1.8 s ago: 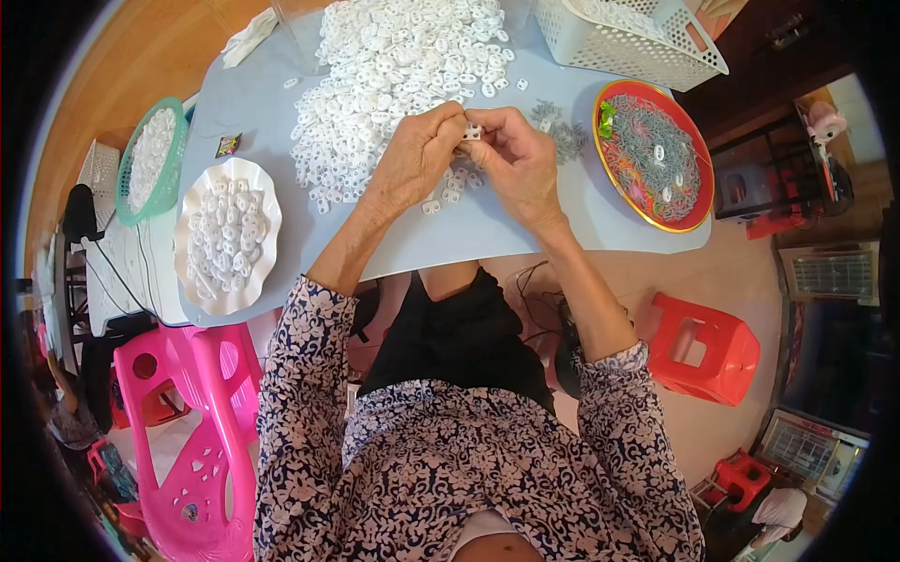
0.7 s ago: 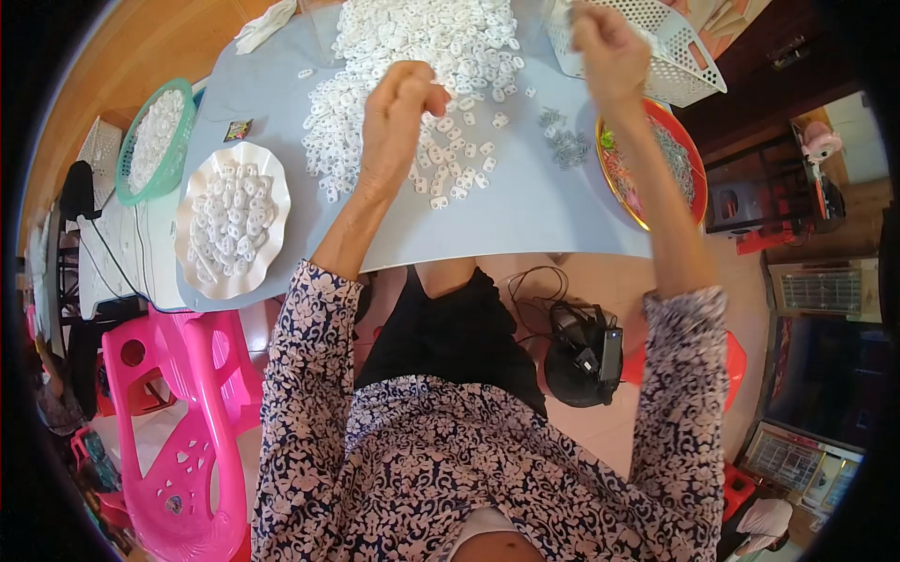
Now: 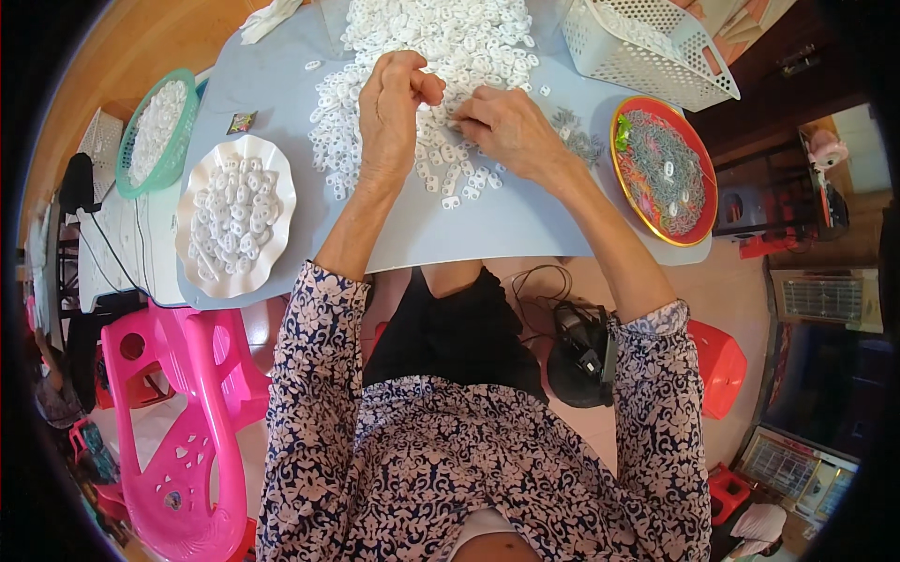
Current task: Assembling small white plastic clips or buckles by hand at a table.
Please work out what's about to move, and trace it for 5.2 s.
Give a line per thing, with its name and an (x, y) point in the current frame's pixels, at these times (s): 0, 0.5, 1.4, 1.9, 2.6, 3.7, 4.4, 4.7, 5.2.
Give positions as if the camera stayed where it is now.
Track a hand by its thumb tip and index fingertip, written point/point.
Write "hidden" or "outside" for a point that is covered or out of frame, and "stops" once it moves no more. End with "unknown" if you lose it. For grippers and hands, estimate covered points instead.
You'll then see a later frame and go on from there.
white plastic clip: hidden (468, 93) (445, 95) (475, 97) (472, 106) (477, 107) (471, 100) (474, 103) (483, 105)
small metal spring: hidden hidden hidden hidden hidden hidden (504, 95) (513, 127) (497, 101)
left hand: (404, 60)/(424, 65) (456, 86)/(465, 95) (452, 101)/(450, 97) (462, 94)/(477, 102) (464, 97)/(478, 108) (469, 106)/(479, 117) (466, 101)/(475, 111) (466, 100)/(476, 112) (479, 110)/(487, 119)
right hand: (464, 128)/(463, 120) (480, 88)/(476, 96) (486, 139)/(487, 127) (490, 106)/(488, 102) (566, 78)/(563, 79) (570, 87)/(566, 88) (513, 103)/(511, 103) (519, 137)/(514, 132) (506, 102)/(507, 89)

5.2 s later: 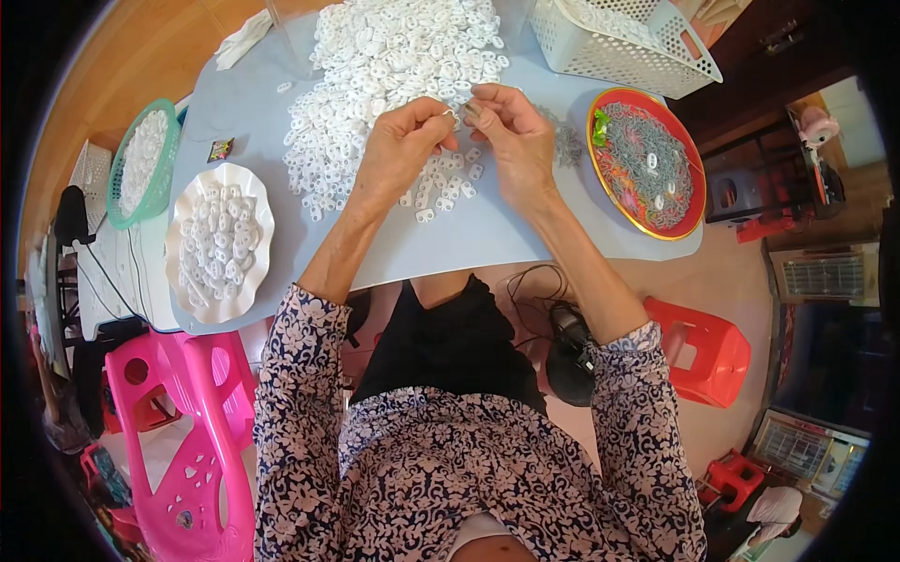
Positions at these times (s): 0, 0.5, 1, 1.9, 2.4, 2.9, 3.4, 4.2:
white plastic clip: (451, 112) (457, 114) (456, 116) (464, 114) (459, 118) (483, 102) stops
left hand: (447, 118)/(458, 126) (452, 118)/(459, 129) (453, 122)/(453, 139) (463, 126)/(468, 138) (453, 126)/(460, 134) (401, 92)/(412, 92) (438, 131)/(434, 125) (454, 126)/(453, 122)
right hand: (475, 107)/(475, 93) (471, 110)/(470, 98) (465, 112)/(463, 107) (472, 104)/(468, 119) (473, 108)/(466, 118) (491, 99)/(483, 103) (483, 104)/(479, 105) (497, 101)/(489, 105)

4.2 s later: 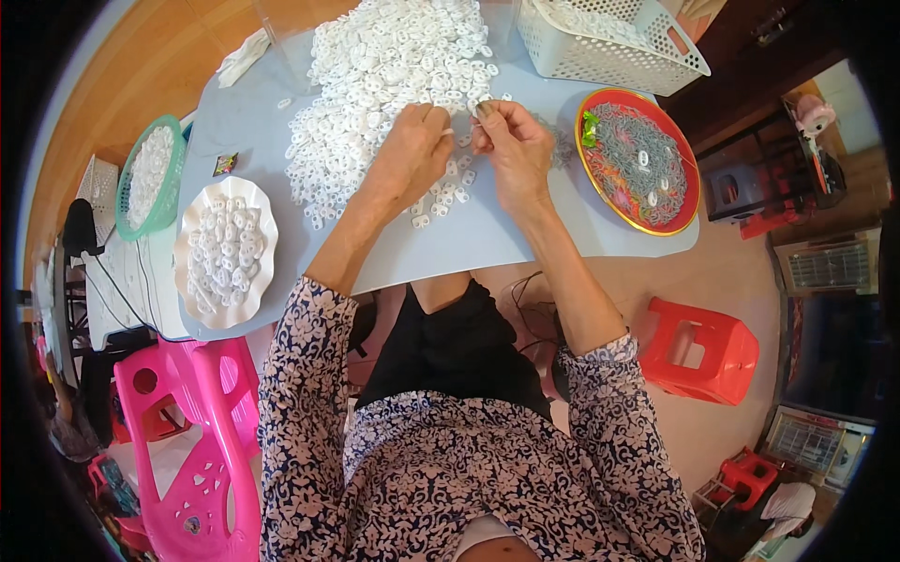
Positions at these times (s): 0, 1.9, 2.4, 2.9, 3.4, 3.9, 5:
white plastic clip: (475, 108) (445, 124) (446, 125) (442, 132) (446, 122) (450, 134) (450, 115)
left hand: (446, 135)/(445, 131) (433, 124)/(442, 144) (431, 122)/(431, 144) (429, 126)/(427, 148) (432, 121)/(435, 142) (436, 126)/(431, 145) (437, 119)/(441, 138)
right hand: (485, 109)/(478, 113) (450, 137)/(447, 115) (451, 139)/(451, 112) (445, 147)/(445, 116) (448, 141)/(452, 110) (442, 147)/(444, 122) (453, 133)/(453, 115)

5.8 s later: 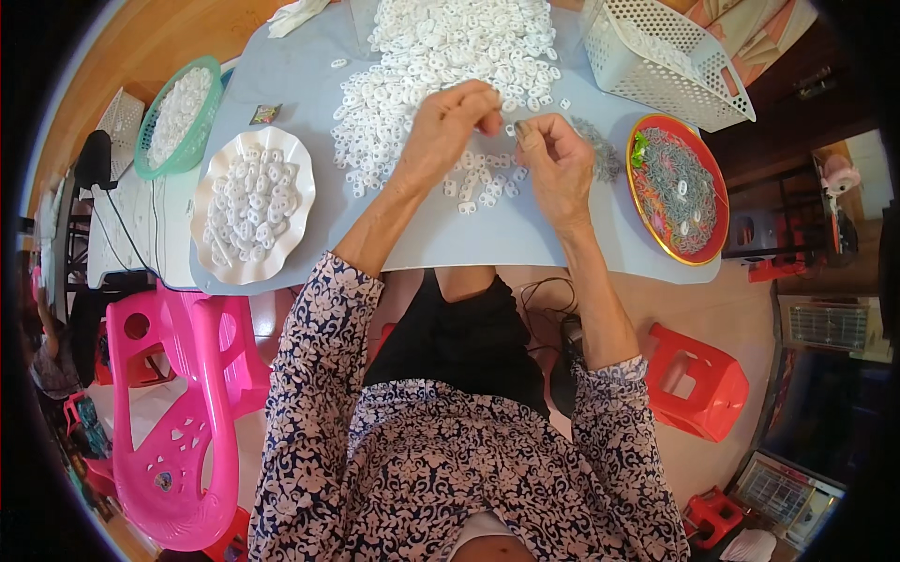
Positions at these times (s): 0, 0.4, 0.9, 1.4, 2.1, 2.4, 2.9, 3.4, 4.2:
white plastic clip: (512, 129) (510, 126) (510, 125) (509, 125) (514, 122) (513, 121) (513, 119) (510, 112) (512, 108)
right hand: (521, 121)/(520, 134) (517, 123)/(513, 134) (519, 122)/(513, 132) (517, 124)/(514, 136) (522, 120)/(516, 131) (523, 119)/(516, 130) (523, 119)/(516, 124) (511, 126)/(514, 103) (511, 129)/(520, 99)

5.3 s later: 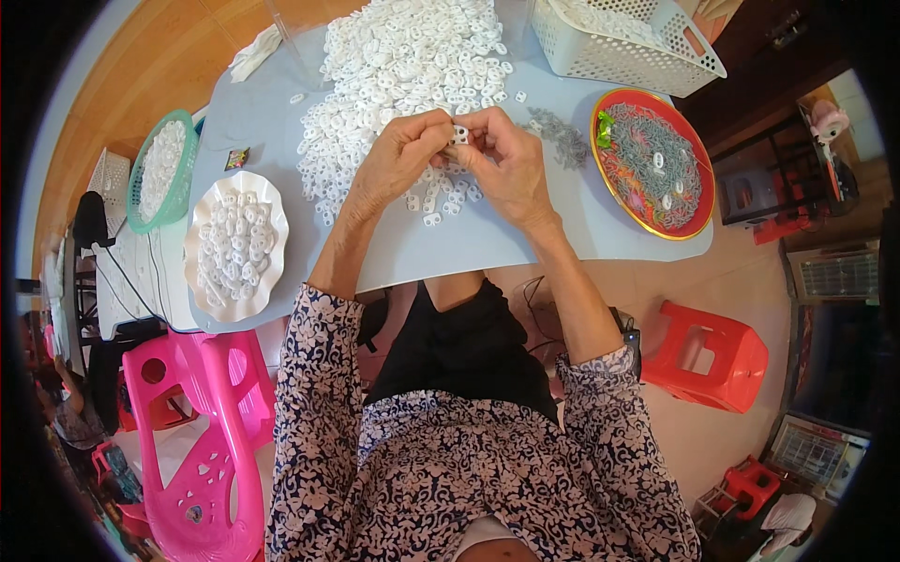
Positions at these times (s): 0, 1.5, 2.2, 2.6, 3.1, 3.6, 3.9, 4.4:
white plastic clip: (460, 135) outside hidden hidden hidden hidden hidden hidden
left hand: (448, 129)/(446, 152) (381, 87)/(398, 90) (364, 88)/(384, 89) (377, 92)/(394, 99) (394, 88)/(410, 93) (395, 93)/(410, 99) (396, 93)/(410, 99) (447, 125)/(451, 130)
right hand: (452, 150)/(465, 131) outside (449, 120)/(449, 116) (452, 149)/(445, 141) (454, 152)/(450, 144) (457, 159)/(453, 152) (461, 155)/(455, 145) (465, 120)/(458, 113)

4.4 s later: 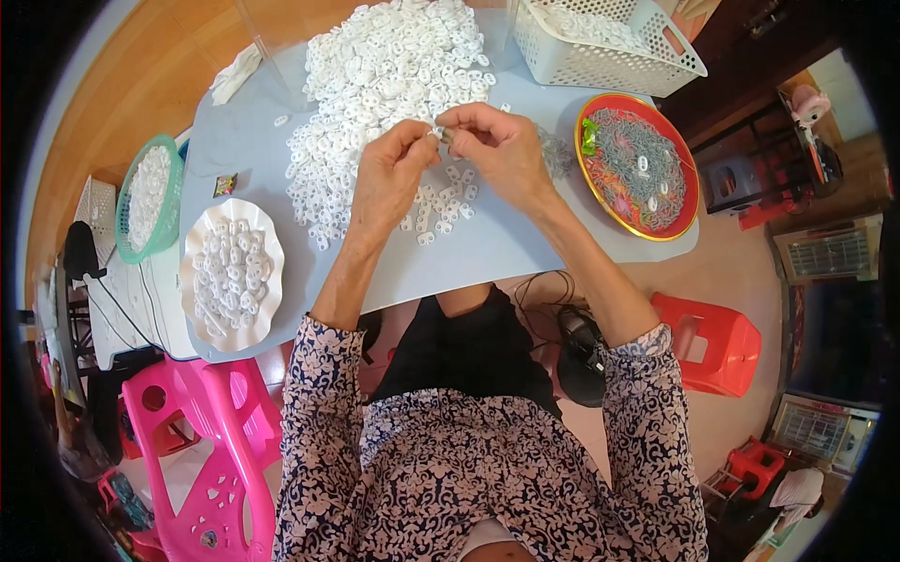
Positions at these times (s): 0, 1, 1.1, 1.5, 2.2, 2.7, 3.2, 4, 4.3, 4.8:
white plastic clip: (437, 132) (394, 114) (377, 111) (384, 110) (424, 127) (432, 149) (421, 168) (353, 146) stops
left hand: (434, 140)/(438, 145) (391, 117)/(404, 122) (375, 114)/(389, 118) (373, 118)/(388, 117) (413, 132)/(425, 141) (428, 152)/(438, 158) (412, 172)/(419, 176) (347, 153)/(360, 148) stops
right hand: (453, 134)/(445, 128) (467, 109)/(473, 115) (475, 116)/(480, 118) (507, 123)/(508, 120) (512, 168)/(515, 163) (514, 169)/(514, 160) (436, 154)/(432, 155) (435, 142)/(427, 135) (435, 145)/(426, 140) (439, 174)/(432, 166)

